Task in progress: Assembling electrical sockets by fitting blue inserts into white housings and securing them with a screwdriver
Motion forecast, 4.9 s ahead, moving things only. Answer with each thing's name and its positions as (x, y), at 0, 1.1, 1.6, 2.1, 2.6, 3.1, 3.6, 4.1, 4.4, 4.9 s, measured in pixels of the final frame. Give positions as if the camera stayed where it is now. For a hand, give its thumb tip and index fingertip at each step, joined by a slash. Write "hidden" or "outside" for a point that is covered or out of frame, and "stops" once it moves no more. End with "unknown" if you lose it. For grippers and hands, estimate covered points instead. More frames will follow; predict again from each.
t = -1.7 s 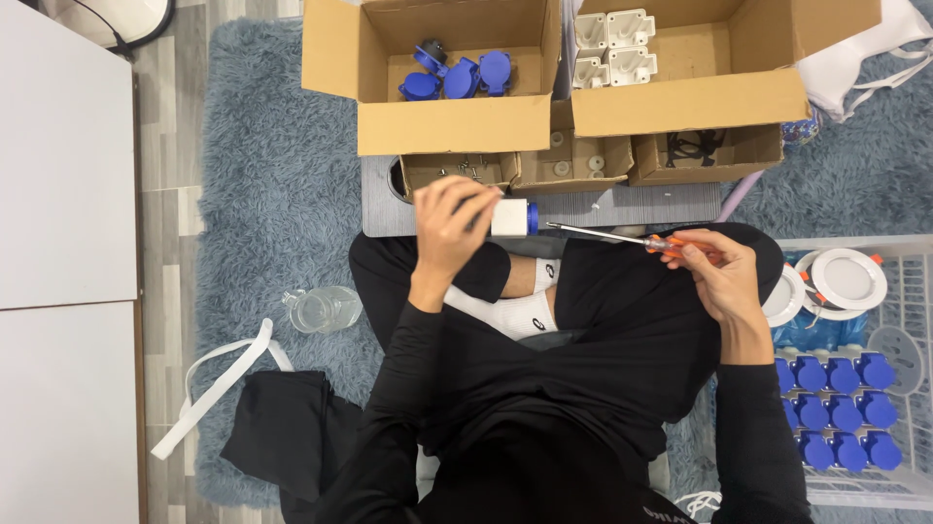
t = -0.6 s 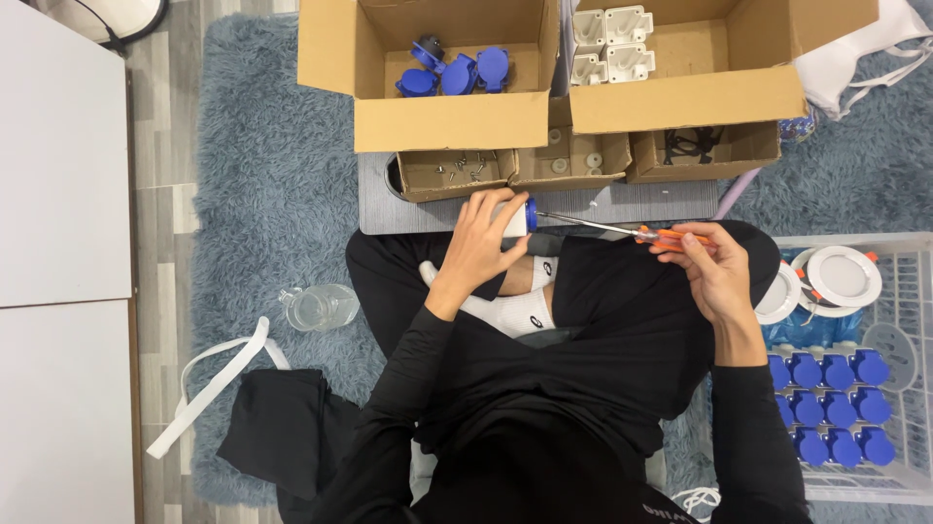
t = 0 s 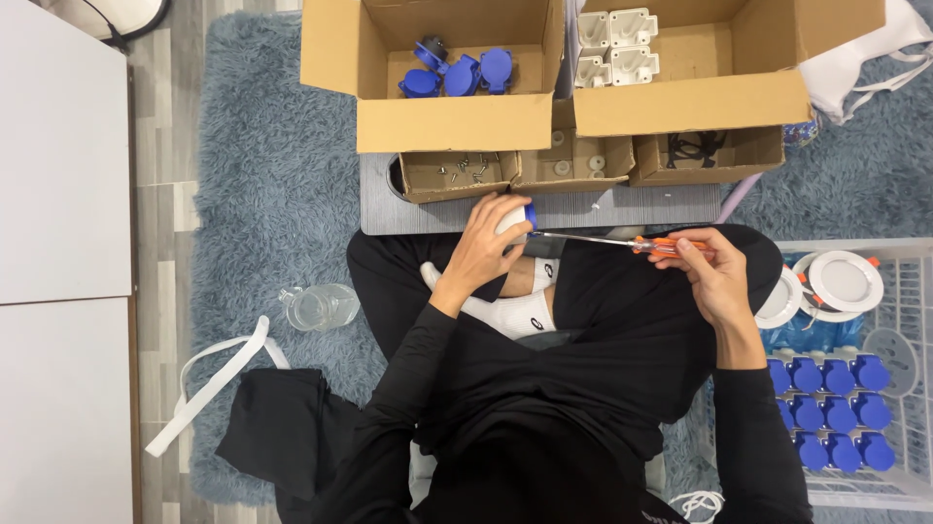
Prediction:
right hand: (682, 241)/(673, 232) (677, 247)/(668, 239) (675, 248)/(664, 240) (678, 243)/(664, 233) (673, 244)/(658, 243) (660, 244)/(651, 236) (654, 251)/(654, 235) (655, 249)/(653, 232) (659, 248)/(649, 241) (670, 235)/(651, 231)

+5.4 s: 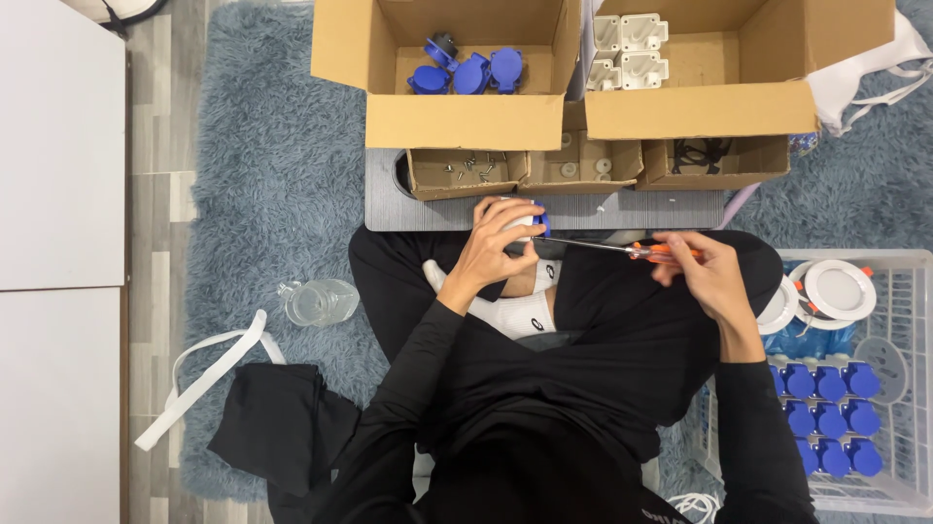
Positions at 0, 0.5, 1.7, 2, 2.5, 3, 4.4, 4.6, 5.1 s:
orange-handled screwdriver: (625, 250) (627, 250) (633, 248) (636, 249) (625, 282) (585, 328) (585, 329) stops
left hand: (533, 242)/(544, 231) (535, 242)/(543, 233) (537, 239)/(541, 233) (539, 235)/(545, 225) (507, 220)/(512, 218) (458, 181)/(457, 184) (530, 246)/(542, 219) stops
right hand: (671, 236)/(654, 232) (669, 242)/(659, 243) (672, 248)/(666, 241) (675, 249)/(668, 244) (660, 283)/(654, 272) (609, 328)/(604, 318) (600, 314)/(593, 298) (592, 323)/(585, 306) (604, 339)/(604, 323)

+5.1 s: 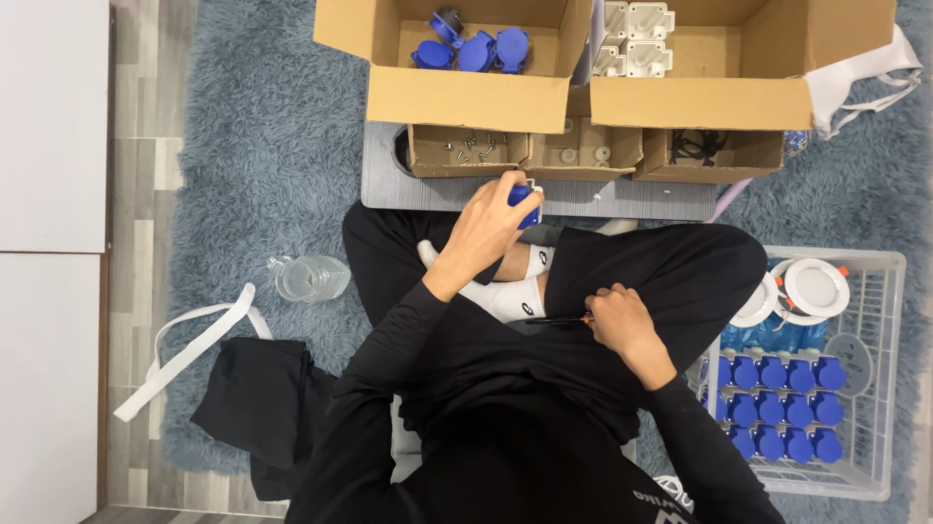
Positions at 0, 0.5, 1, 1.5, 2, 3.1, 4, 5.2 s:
orange-handled screwdriver: (579, 319) (589, 327) (608, 299) (584, 286) (578, 288) (554, 291) (551, 293) (558, 291)
blue socket insert with black core: (525, 204) (517, 223) (474, 226) (476, 237) (483, 251) (473, 247) (472, 245) (479, 240)
left hand: (525, 222)/(538, 194) (539, 241)/(520, 212) (457, 224)/(471, 204) (453, 232)/(478, 210) (491, 242)/(501, 232) (495, 232)/(487, 247) (493, 230)/(485, 241) (507, 230)/(492, 241)
right hand: (593, 324)/(593, 308) (606, 339)/(603, 324) (632, 322)/(626, 291) (606, 311)/(607, 284) (597, 308)/(598, 288) (568, 310)/(567, 290) (568, 310)/(560, 294) (575, 312)/(574, 292)

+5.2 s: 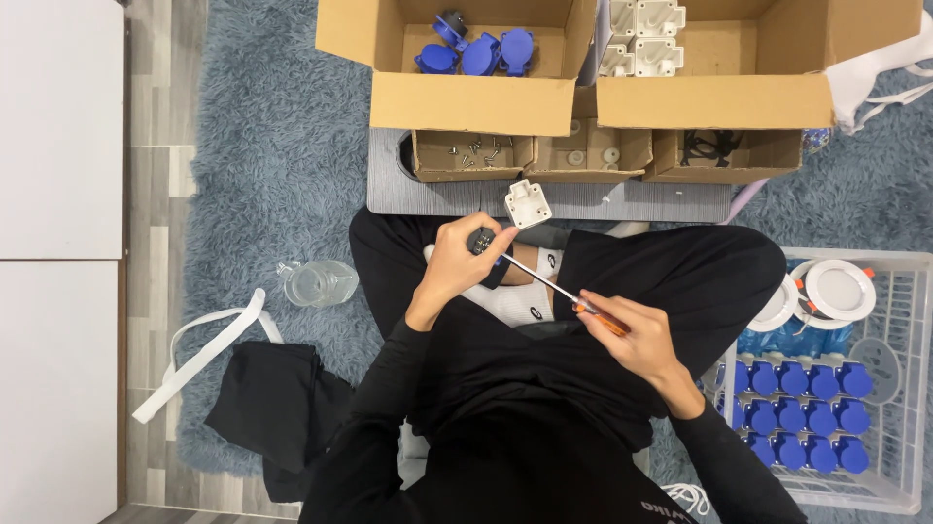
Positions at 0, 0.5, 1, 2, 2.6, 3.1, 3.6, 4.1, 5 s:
orange-handled screwdriver: (567, 294) (567, 292) (567, 299) (554, 304) (550, 310) (545, 309) (542, 313) (543, 316) (582, 324)
blue socket insert with black core: (485, 243) (485, 242) (486, 245) (475, 245) (480, 252) (477, 249) (478, 255) (477, 261) (464, 256)
left hand: (514, 233)/(499, 244) (516, 232)/(500, 240) (517, 236)/(501, 245) (501, 231)/(491, 243) (501, 231)/(495, 251) (491, 227)/(488, 250) (491, 232)/(488, 254) (492, 239)/(488, 261) (490, 258)/(477, 249)
right hand: (585, 315)/(584, 295) (582, 313)/(580, 293) (590, 319)/(579, 305) (577, 321)/(565, 307) (577, 322)/(559, 313) (560, 329)/(557, 313) (566, 326)/(547, 327) (563, 328)/(550, 333) (600, 342)/(596, 324)

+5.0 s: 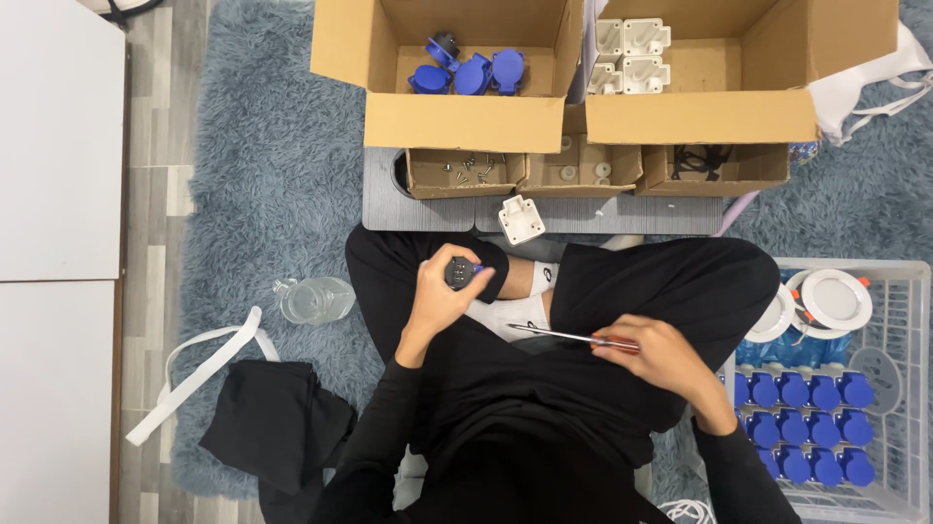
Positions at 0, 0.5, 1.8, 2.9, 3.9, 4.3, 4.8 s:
orange-handled screwdriver: (582, 338) (574, 340) (559, 340) stops
blue socket insert with black core: (464, 272) (492, 277) (528, 300) (529, 309) (533, 286) stops
left hand: (490, 273)/(476, 265) (519, 292)/(510, 262) (521, 274)/(549, 283) (514, 279)/(538, 290) (545, 310)/(543, 266) (543, 316)/(538, 260) (527, 294)/(530, 260)
right hand: (601, 355)/(596, 338) (588, 350)/(590, 338) (515, 315)/(528, 271) (516, 330)/(532, 284) (546, 294)/(553, 256) (540, 299)/(542, 270) (531, 308)/(535, 272)

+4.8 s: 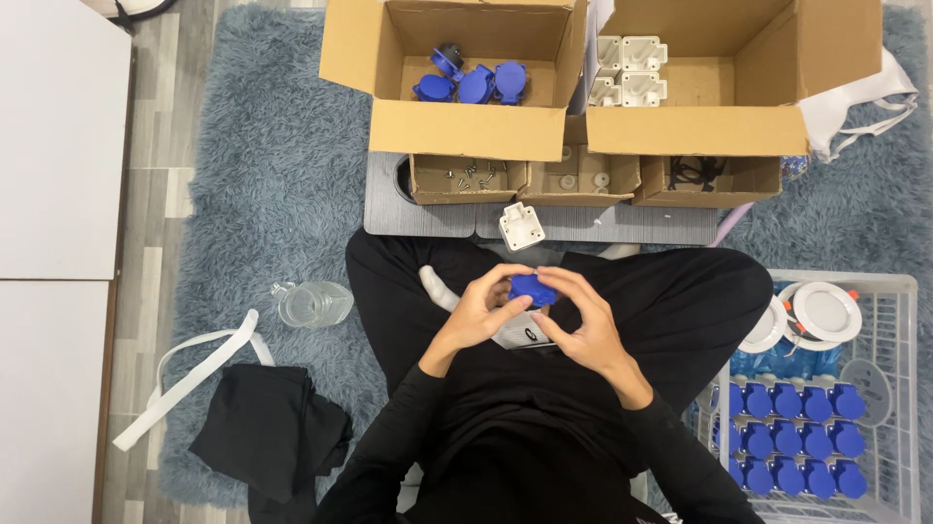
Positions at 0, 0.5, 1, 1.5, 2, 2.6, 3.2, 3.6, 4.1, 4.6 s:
left hand: (529, 299)/(532, 265) (539, 319)/(537, 272) (525, 289)/(532, 270) (539, 311)/(540, 281) (530, 302)/(532, 271) (527, 297)/(531, 271) (540, 316)/(537, 271) (526, 293)/(533, 273) (540, 313)/(538, 277) (540, 318)/(536, 271)
right hand: (533, 312)/(537, 277) (544, 303)/(548, 268) (538, 306)/(538, 278) (552, 298)/(544, 271) (538, 309)/(543, 275) (534, 309)/(534, 279) (541, 306)/(543, 271) (533, 309)/(530, 289) (548, 297)/(547, 265) (536, 303)/(539, 269)

